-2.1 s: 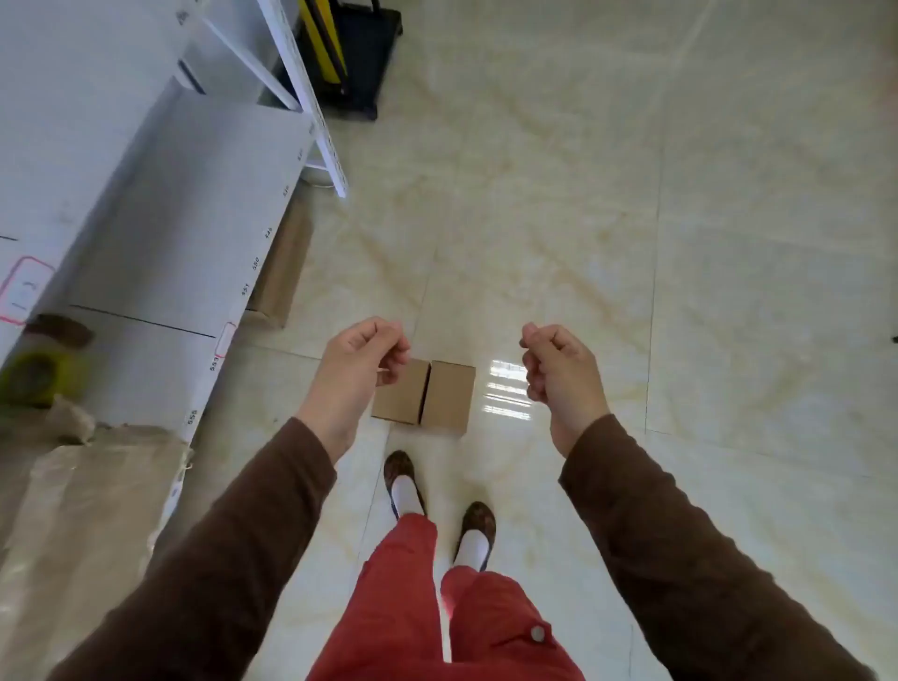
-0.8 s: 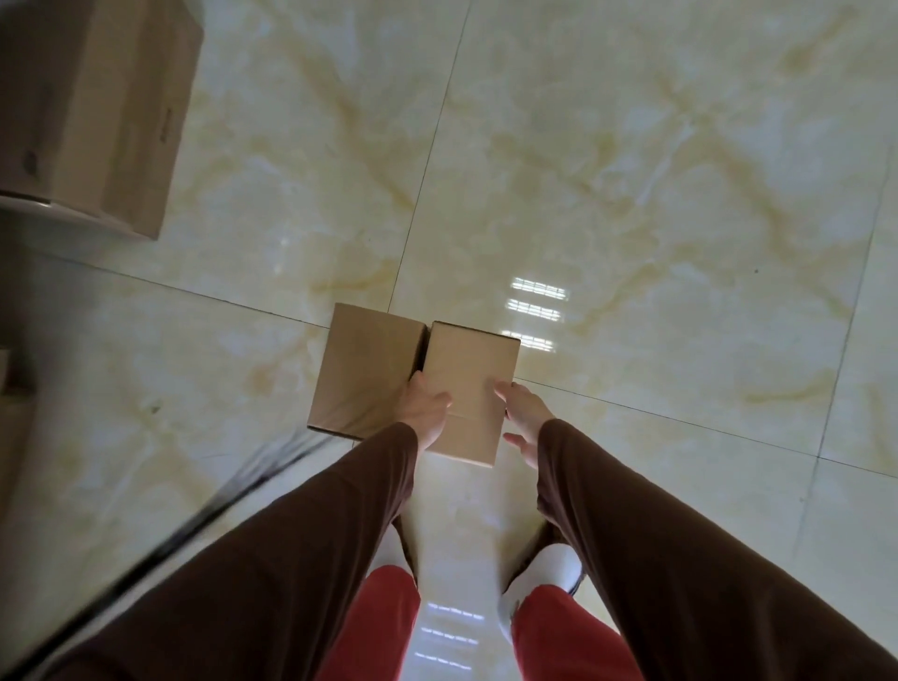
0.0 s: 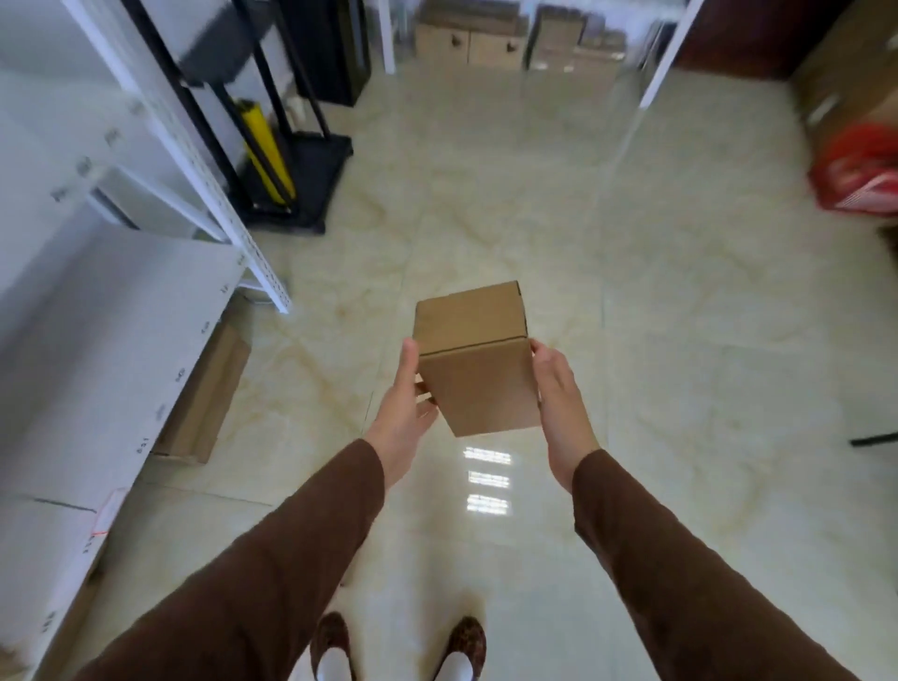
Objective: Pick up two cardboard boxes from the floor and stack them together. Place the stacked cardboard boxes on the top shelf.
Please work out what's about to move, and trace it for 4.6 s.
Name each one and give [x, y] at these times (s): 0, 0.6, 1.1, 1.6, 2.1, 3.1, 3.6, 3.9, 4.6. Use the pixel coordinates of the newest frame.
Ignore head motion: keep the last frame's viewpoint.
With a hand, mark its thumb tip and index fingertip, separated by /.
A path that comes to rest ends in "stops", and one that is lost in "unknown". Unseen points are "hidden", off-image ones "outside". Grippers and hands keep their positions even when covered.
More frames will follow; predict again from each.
small brown cardboard box: [477, 358] [628, 38] outside outside outside outside outside outside outside
left hand: [414, 338]/[437, 352] [543, 76]/[545, 79] outside outside outside outside outside outside outside
right hand: [542, 343]/[519, 342] [712, 62]/outside outside outside outside outside outside outside outside

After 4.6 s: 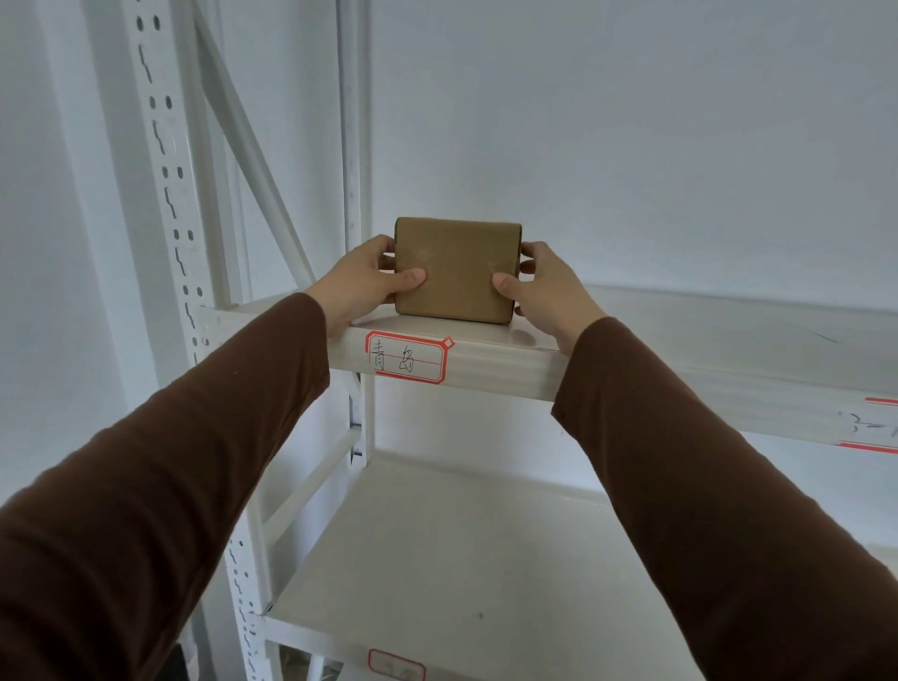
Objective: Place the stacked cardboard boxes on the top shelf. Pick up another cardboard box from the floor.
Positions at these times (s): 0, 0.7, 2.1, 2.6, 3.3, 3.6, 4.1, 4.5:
small brown cardboard box: [457, 270] [434, 282] hidden hidden hidden hidden hidden hidden
left hand: [421, 275]/[413, 258] [180, 336]/[170, 297] unknown
right hand: [496, 276]/[513, 250] [240, 335]/[256, 285] unknown

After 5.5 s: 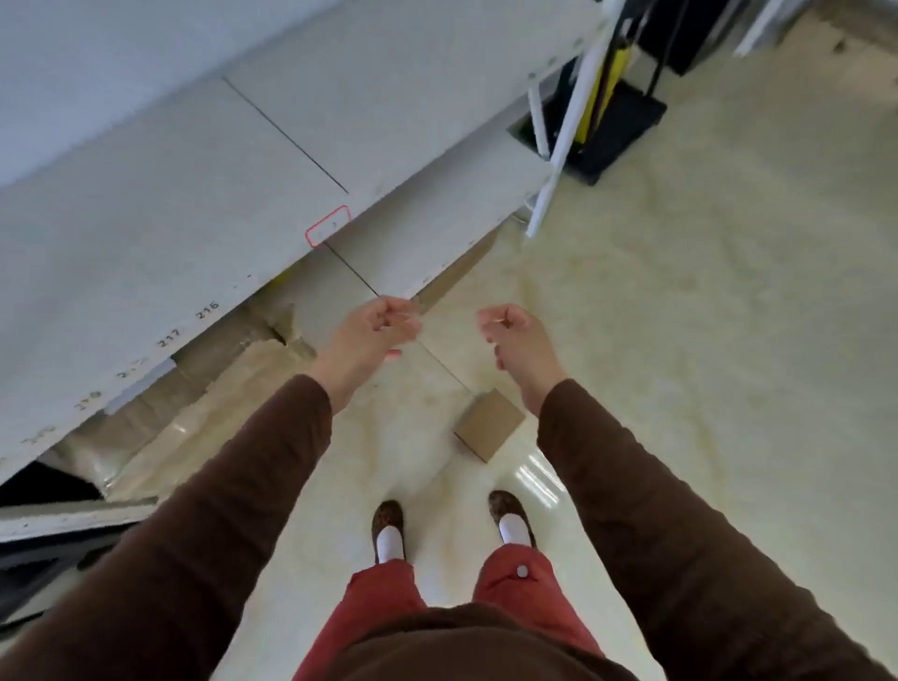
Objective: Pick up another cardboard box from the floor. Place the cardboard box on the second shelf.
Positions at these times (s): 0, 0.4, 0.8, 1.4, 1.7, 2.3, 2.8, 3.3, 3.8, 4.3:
small brown cardboard box: [488, 425] [488, 425] [488, 425] [488, 425] [483, 420] [573, 362] outside outside outside outside
left hand: [417, 326]/[417, 313] [476, 375]/[480, 365] [479, 412]/[481, 407] [468, 417]/[467, 411] [474, 421]/[472, 414] [541, 358]/[547, 340] outside outside outside outside
right hand: [486, 322]/[478, 317] [538, 397]/[535, 391] [531, 441]/[528, 439] [498, 440]/[506, 441] [494, 437]/[495, 435] [588, 389]/[606, 377] outside outside outside outside

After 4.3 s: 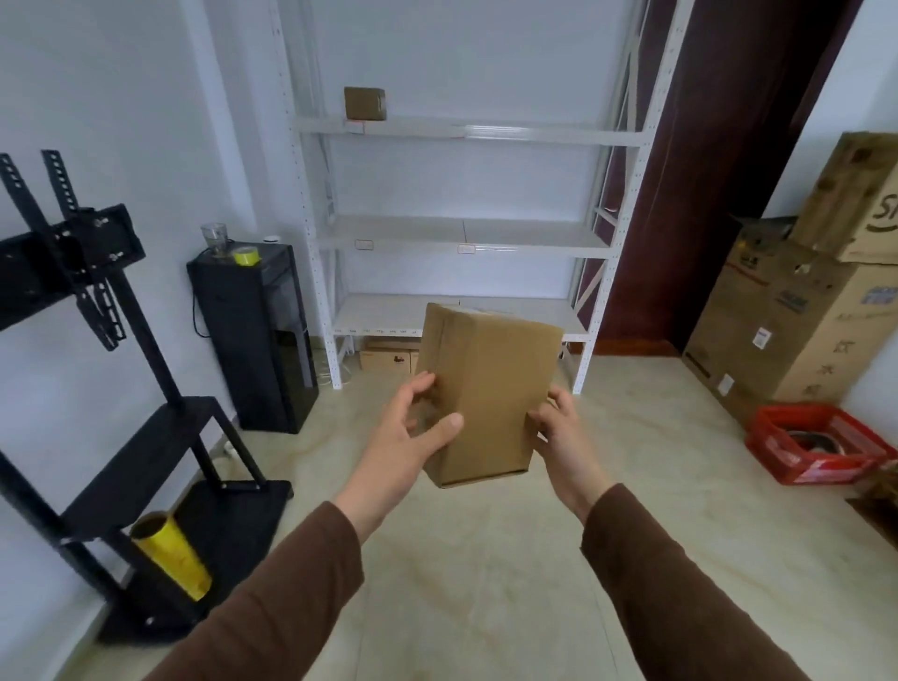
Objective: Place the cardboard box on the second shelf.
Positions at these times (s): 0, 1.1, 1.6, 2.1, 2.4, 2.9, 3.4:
small brown cardboard box: [487, 393] [424, 211] [392, 205] [380, 200] [377, 203] stops
left hand: [458, 413]/[440, 374] [411, 223]/[406, 222] [382, 214]/[380, 215] [369, 206]/[370, 206] [365, 207]/[362, 211] [361, 210]/[361, 214] [362, 198]/[358, 200]
right hand: [532, 414]/[525, 391] [446, 224]/[444, 221] [409, 217]/[410, 219] [395, 206]/[394, 208] [390, 207]/[389, 211] [385, 211]/[385, 214] [387, 198]/[389, 202]

